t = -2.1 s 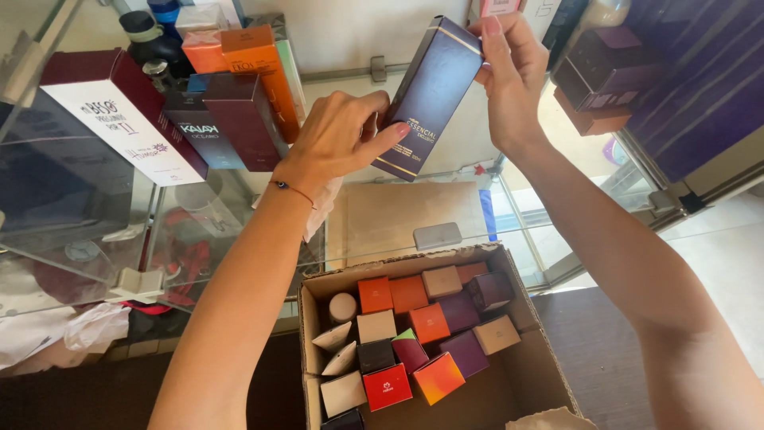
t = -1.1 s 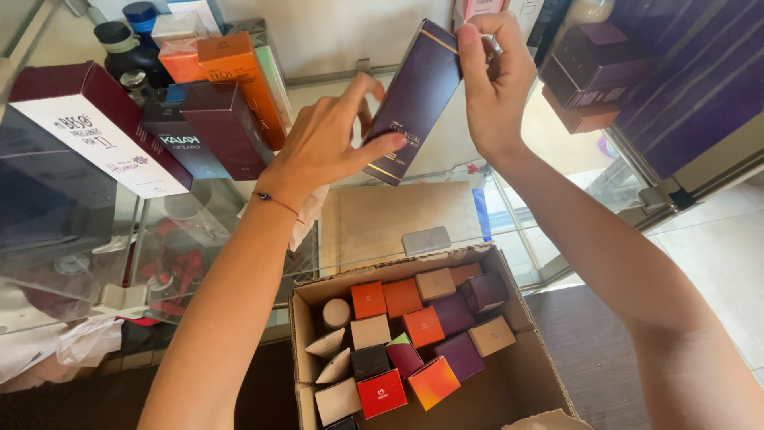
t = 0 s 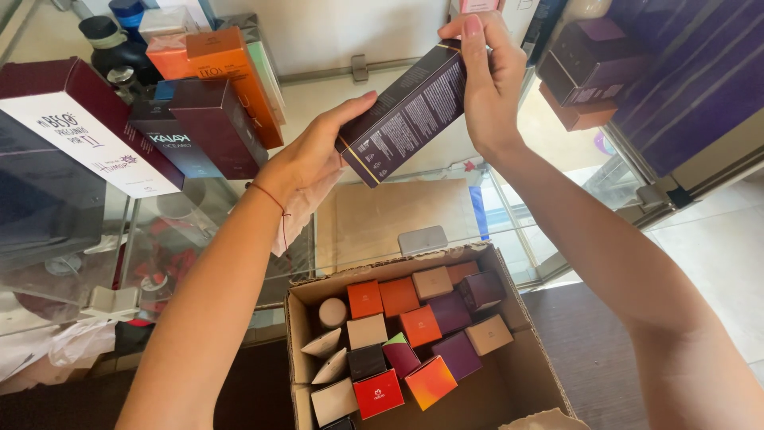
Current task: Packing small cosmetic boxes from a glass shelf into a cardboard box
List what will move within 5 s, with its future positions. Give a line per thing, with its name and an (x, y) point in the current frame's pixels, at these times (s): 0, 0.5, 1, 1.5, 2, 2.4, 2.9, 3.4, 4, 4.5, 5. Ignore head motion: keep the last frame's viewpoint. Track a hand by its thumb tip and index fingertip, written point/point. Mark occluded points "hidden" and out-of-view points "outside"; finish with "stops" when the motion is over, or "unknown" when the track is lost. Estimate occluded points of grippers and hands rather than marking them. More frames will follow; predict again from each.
dark purple Essencial box: (403, 115) (404, 104) (394, 84) (495, 353) (517, 381) (509, 380) (499, 376) (498, 377) (512, 371) stops
pink floral patterned box: (477, 6) (477, 6) (477, 6) (477, 6) (477, 6) (477, 6) (477, 6) (477, 6) (477, 6) (457, 36) (452, 35)
left hand: (373, 96)/(397, 118) (376, 96)/(399, 104) (387, 117)/(352, 45) (366, 106)/(351, 48) (362, 98)/(352, 59) (363, 97)/(359, 68) (364, 96)/(360, 74) (365, 94)/(360, 77) (362, 91)/(357, 83) (364, 93)/(360, 95) (384, 109)/(365, 95)
right hand: (475, 20)/(445, 41) (476, 21)/(443, 35) (439, 40)/(418, 47) (543, 348)/(518, 277) (524, 399)/(478, 366) (521, 374)/(484, 360) (512, 372)/(491, 364) (508, 371)/(485, 360) (466, 94)/(467, 92) (455, 18)/outside (423, 27)/outside

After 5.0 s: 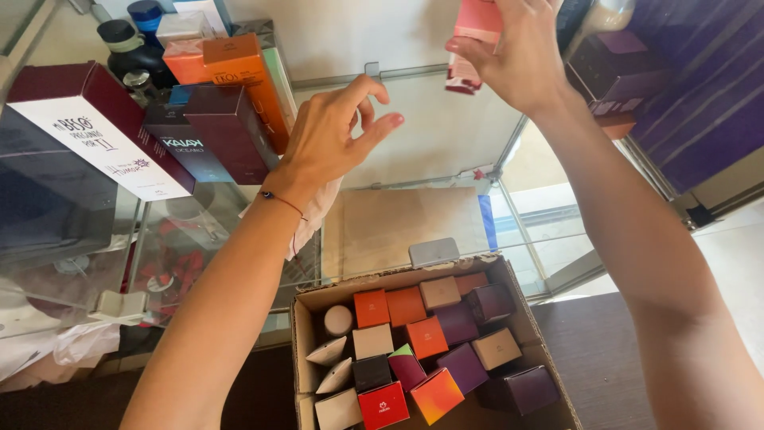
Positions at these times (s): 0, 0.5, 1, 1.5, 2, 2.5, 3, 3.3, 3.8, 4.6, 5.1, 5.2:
pink floral patterned box: (473, 48) (428, 101) (423, 109) (423, 109) (422, 110) (423, 109) (412, 107) (408, 91) (394, 99) (408, 111) (486, 351) (470, 422)
left hand: (399, 120)/(380, 105) (413, 153)/(398, 110) (406, 144)/(377, 144) (407, 143)/(377, 144) (406, 144)/(377, 145) (410, 144)/(381, 141) (412, 156)/(394, 97) (388, 109)/(397, 80) (370, 87)/(403, 121) (392, 116)/(401, 91) (348, 67)/(404, 100) (348, 66)/(405, 102)
right hand: (441, 38)/outside (423, 55)/(427, 37) (424, 51)/(415, 45) (424, 50)/(413, 47) (424, 51)/(413, 48) (421, 55)/(415, 51) (421, 52)/(425, 60) (432, 42)/(409, 30) (425, 49)/(410, 58) (452, 39)/(416, 83) (538, 333)/(521, 329) (521, 409)/(490, 420)

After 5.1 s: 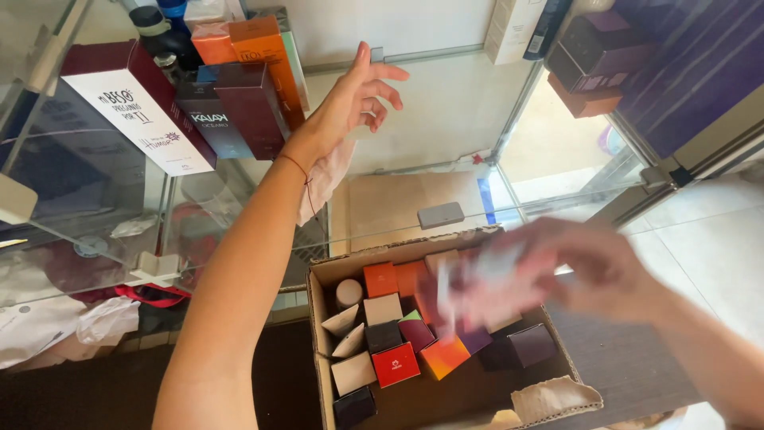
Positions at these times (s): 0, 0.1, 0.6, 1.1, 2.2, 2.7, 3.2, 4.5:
pink floral patterned box: (489, 289) (476, 353) (491, 389) hidden (528, 375) stops
tall cream-white box: (512, 29) (512, 29) (512, 29) (512, 29) (512, 29) hidden hidden (441, 68)
left hand: (360, 46)/(408, 80) (360, 45)/(409, 82) (362, 45)/(410, 87) (363, 45)/(409, 89) (359, 46)/(406, 92) (372, 51)/(406, 97) (404, 90)/(399, 68) (413, 122)/(414, 88)
right hand: (535, 277)/(520, 272) (521, 348)/(494, 355) (501, 404)/(480, 405) (511, 400)/(512, 402) unknown

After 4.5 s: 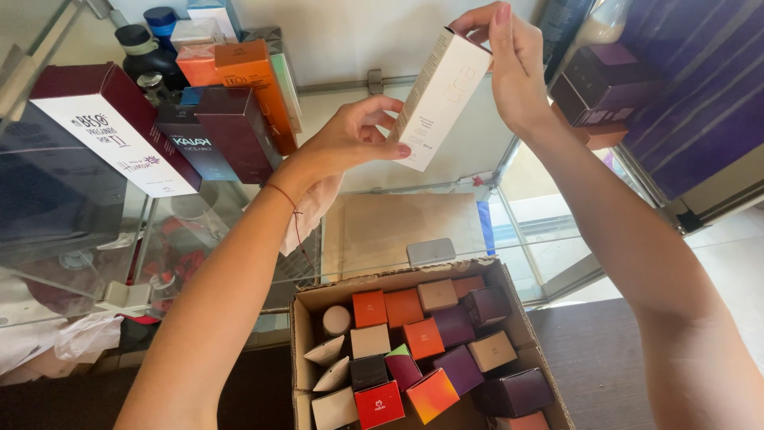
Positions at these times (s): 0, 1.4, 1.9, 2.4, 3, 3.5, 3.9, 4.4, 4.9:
tall cream-white box: (439, 99) (406, 77) (418, 98) (421, 99) (433, 108) (488, 121) (533, 403) outside (474, 419)
left hand: (408, 153)/(412, 117) (370, 91)/(406, 101) (369, 77)/(410, 133) (382, 93)/(411, 131) (400, 126)/(404, 124) (316, 64)/(384, 96) (339, 84)/(385, 126) (331, 81)/(384, 133) (321, 69)/(382, 125)
right hand: (503, 9)/(453, 34) (449, 54)/(454, 15) (456, 51)/(445, 23) (478, 28)/(447, 26) (479, 31)/(443, 44) (523, 115)/(520, 68) outside/(546, 387) outside/(474, 407) (494, 416)/(435, 398)

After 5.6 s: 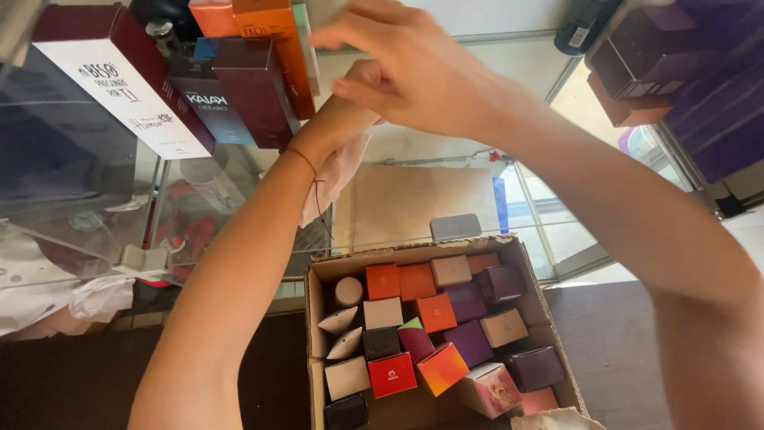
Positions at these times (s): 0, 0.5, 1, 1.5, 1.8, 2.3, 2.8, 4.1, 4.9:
orange Ekos Tukumã box: (277, 42) (297, 43) (383, 63) (475, 83) (476, 85) (476, 89) (477, 84) (462, 84) (460, 85)
left hand: (401, 89)/(384, 94) (417, 102)/(405, 113) (427, 147)/(447, 95) (425, 153)/(445, 126) (422, 159)/(445, 136) (425, 159)/(444, 136) (428, 142)/(439, 132) (427, 71)/(439, 125) (433, 93)/(432, 119)
right hand: (338, 78)/(320, 48) (288, 14)/outside unknown

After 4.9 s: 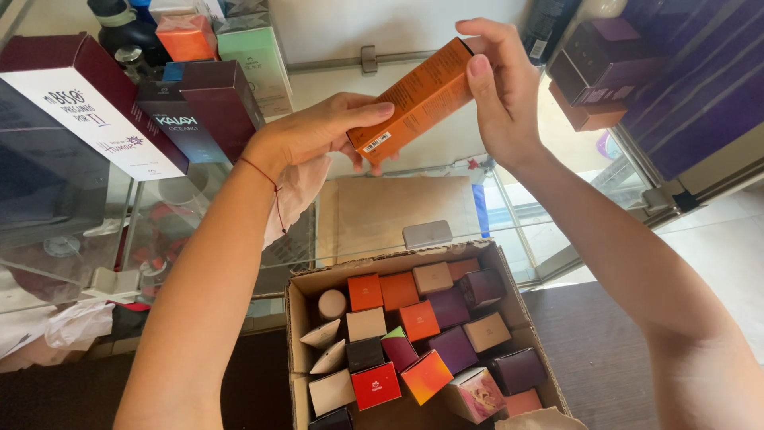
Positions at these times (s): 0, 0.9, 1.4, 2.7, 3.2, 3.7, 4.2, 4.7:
orange Ekos Tukumã box: (413, 102) (414, 99) (421, 370) hidden hidden hidden hidden hidden
dark maroon box: (221, 110) (221, 110) (221, 110) (221, 110) (221, 110) (221, 110) (223, 115) (420, 67)
left hand: (394, 109)/(398, 134) (379, 76)/(398, 72) (348, 45)/(397, 86) (352, 45)/(401, 95) (355, 48)/(401, 98) (382, 113)/(394, 110) (391, 106)/(400, 116) (393, 125)/(404, 129)
right hand: (478, 59)/(460, 33) (449, 63)/(442, 36) (466, 345)/(430, 313) unknown

